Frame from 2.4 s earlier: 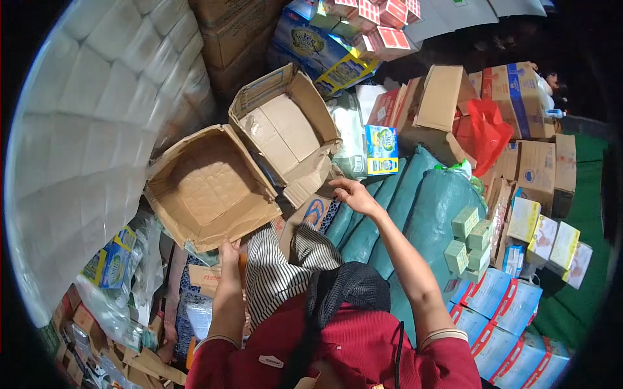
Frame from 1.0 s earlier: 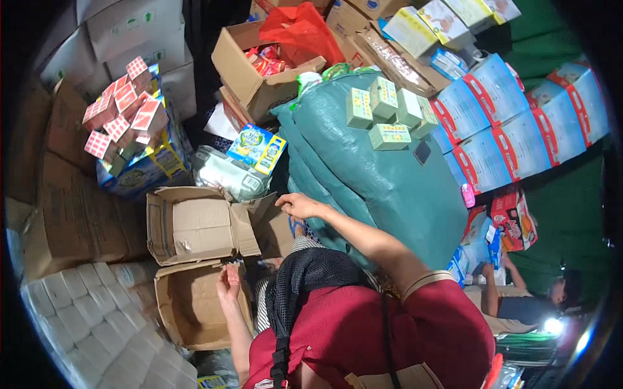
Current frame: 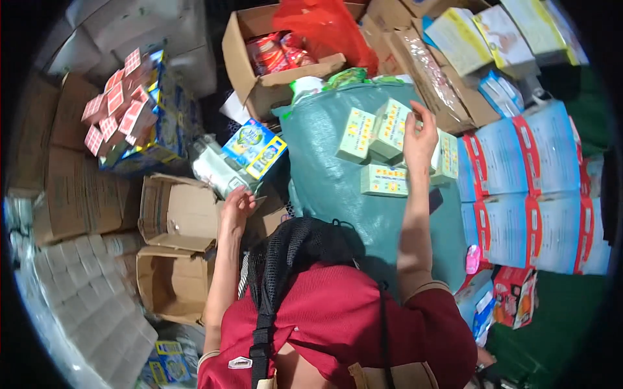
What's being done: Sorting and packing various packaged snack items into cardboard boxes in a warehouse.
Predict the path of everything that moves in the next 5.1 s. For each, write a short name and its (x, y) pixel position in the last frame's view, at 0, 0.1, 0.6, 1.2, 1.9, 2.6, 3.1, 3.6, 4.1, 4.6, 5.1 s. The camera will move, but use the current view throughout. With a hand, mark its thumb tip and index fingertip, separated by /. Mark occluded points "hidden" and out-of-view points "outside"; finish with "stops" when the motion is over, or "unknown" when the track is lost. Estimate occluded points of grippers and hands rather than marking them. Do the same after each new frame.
left hand: (242, 192)/(244, 188) (272, 169)/(274, 162) (312, 172)/(312, 162) (374, 165)/(359, 123) (369, 158)/(350, 126) (364, 151)/(355, 132) (270, 132)/(270, 125) (238, 177)/(237, 175) (245, 152)/(229, 137) (241, 153)/(236, 145) (235, 174)/(211, 165)
right hand: (409, 115)/(410, 104) (416, 133)/(424, 120) (402, 130)/(412, 116) (378, 143)/(392, 119) (380, 138)/(397, 120) (386, 124)/(403, 109) (299, 104)/(300, 87) (270, 150)/(267, 142) (288, 180)/(288, 173) (290, 180)/(290, 175) (273, 171)/(272, 167)

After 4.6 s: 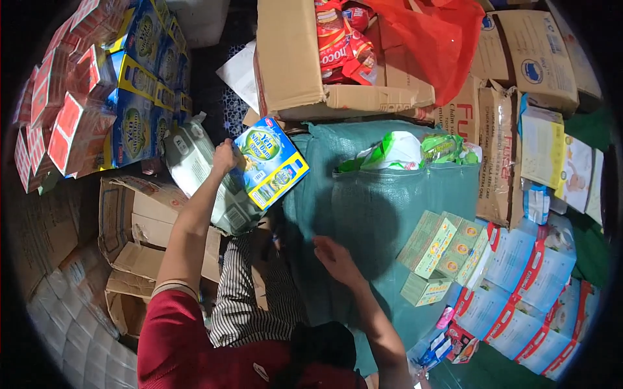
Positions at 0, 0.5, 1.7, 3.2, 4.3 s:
red Choco snack bag: (333, 44) (333, 44) (333, 44) (308, 39) (392, 9)
left hand: (235, 155)/(230, 142) (226, 190)/(193, 175) (237, 173)/(214, 157) (313, 96)/(314, 47) (321, 66)/(304, 53)
right hand: (318, 252)/(316, 241) (297, 234)/(293, 224) (292, 222)/(290, 208) (325, 56)/(344, 48) (431, 39)/(424, 28)

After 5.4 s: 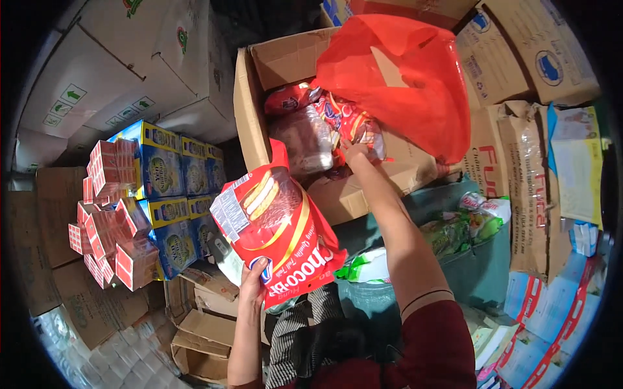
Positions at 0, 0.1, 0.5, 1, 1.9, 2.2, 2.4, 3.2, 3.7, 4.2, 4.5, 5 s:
red Choco snack bag: (275, 230) (277, 229) (277, 229) (234, 257) (134, 376) (132, 335) (111, 307) (109, 341) outside hidden hidden hidden
red Choco snack bag: (354, 124) (354, 126) (352, 128) (357, 178) outside (204, 368) (191, 344) (179, 384) outside outside outside outside
left hand: (264, 260)/(261, 246) (264, 259)/(261, 246) (265, 255)/(262, 242) (228, 284)/(221, 262) (158, 367)/(152, 339) (164, 360)/(160, 327) (156, 329)/(150, 300) (141, 355)/(127, 337) (181, 365)/(178, 331) outside/(477, 388) outside/(470, 374) outside/(467, 371)
right hand: (350, 158)/(341, 147) (347, 156)/(340, 147) (361, 148)/(353, 139) (418, 168)/(416, 162) outside outside/(231, 352) outside/(238, 346) outside/(257, 360) outside outside outside outside/(471, 384)

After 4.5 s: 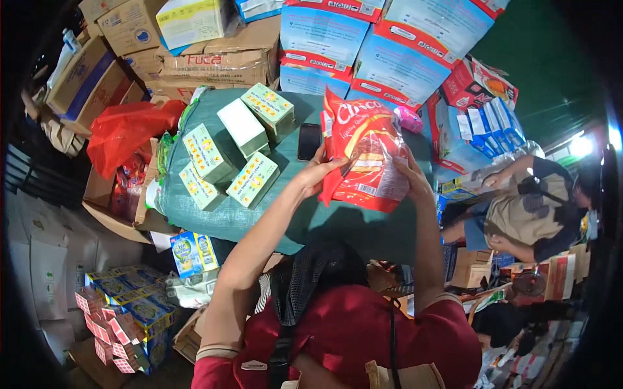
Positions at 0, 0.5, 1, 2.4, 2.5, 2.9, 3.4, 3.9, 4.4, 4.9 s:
red Choco snack bag: (363, 153) (363, 151) (362, 148) (346, 146) stops
pale green box pack: (200, 186) (200, 186) (200, 186) (202, 180) (202, 179) (195, 170) (195, 166) (193, 168) (187, 170) (187, 170)
pale green box pack: (253, 180) (253, 180) (253, 180) (252, 184) (252, 184) (254, 186) (259, 184) (239, 106) (254, 94) (251, 93)
left hand: (344, 157)/(329, 142) (358, 166)/(339, 145) (358, 167)/(330, 140) (226, 190)/(187, 186) (229, 189)/(188, 185) (218, 182)/(182, 177) (218, 176)/(181, 168) (205, 175)/(175, 170) (256, 147)/(224, 109) (259, 142)/(231, 121)
right hand: (395, 162)/(399, 141) (388, 155)/(390, 143) (382, 147)/(394, 133) (272, 184)/(245, 170) (270, 182)/(244, 169) (271, 198)/(248, 175) (273, 195)/(265, 158) (242, 108)/(265, 84) (252, 104)/(275, 74) (256, 109)/(268, 75)

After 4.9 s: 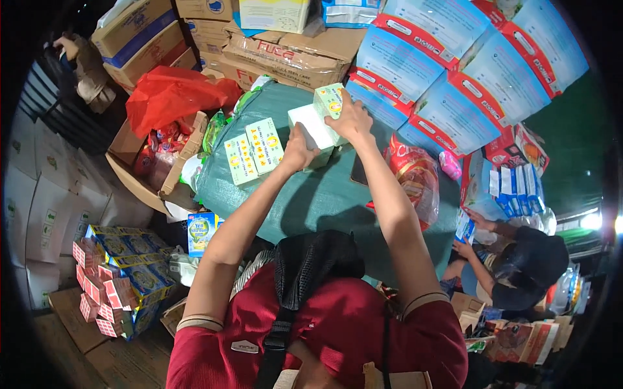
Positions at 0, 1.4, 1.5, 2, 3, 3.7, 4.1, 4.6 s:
pale green box pack with a white side: (311, 128) (303, 122) (298, 119) (317, 122) (397, 112) (318, 137) (310, 140) (311, 136)
pale green box pack: (334, 107) (346, 105) (347, 110) stops
pale green box pack: (318, 158) (318, 158) (318, 158) (318, 158) (319, 150) (315, 164) (313, 172) hidden
left hand: (319, 153)/(296, 124) (299, 128)/(276, 114) (289, 129)/(273, 114) (300, 123)/(305, 112) (313, 150)/(314, 148) (304, 159)/(301, 154) (295, 158)/(310, 158) (296, 144)/(313, 142)
right hand: (327, 121)/(346, 92) (336, 116)/(357, 91) (332, 106)/(352, 85) (335, 125)/(329, 123) (429, 139)/(406, 122) (339, 147)/(334, 135) (327, 143)/(322, 138) (326, 145)/(324, 142)

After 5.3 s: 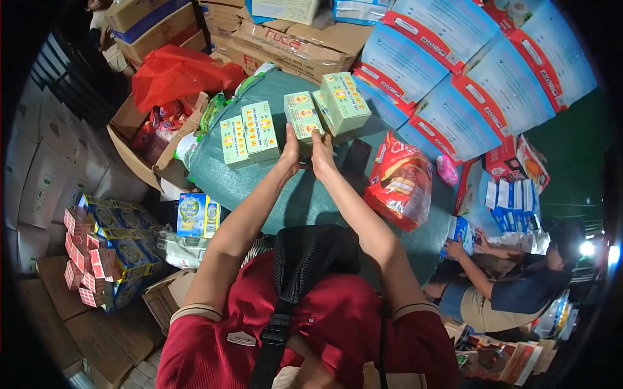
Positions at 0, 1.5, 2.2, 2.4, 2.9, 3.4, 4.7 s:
left hand: (288, 125)/(305, 132) (271, 181)/(274, 178) (198, 223)/(203, 219) (180, 231)/(184, 226) (178, 221)/(182, 216) (110, 258)/(93, 267) (165, 172)/(145, 167)
right hand: (316, 129)/(316, 129) (320, 192)/(332, 175) (228, 186)/(218, 171) (236, 161)/(226, 149) (224, 166)/(219, 149) (152, 202)/(147, 195) (175, 138)/(177, 140)

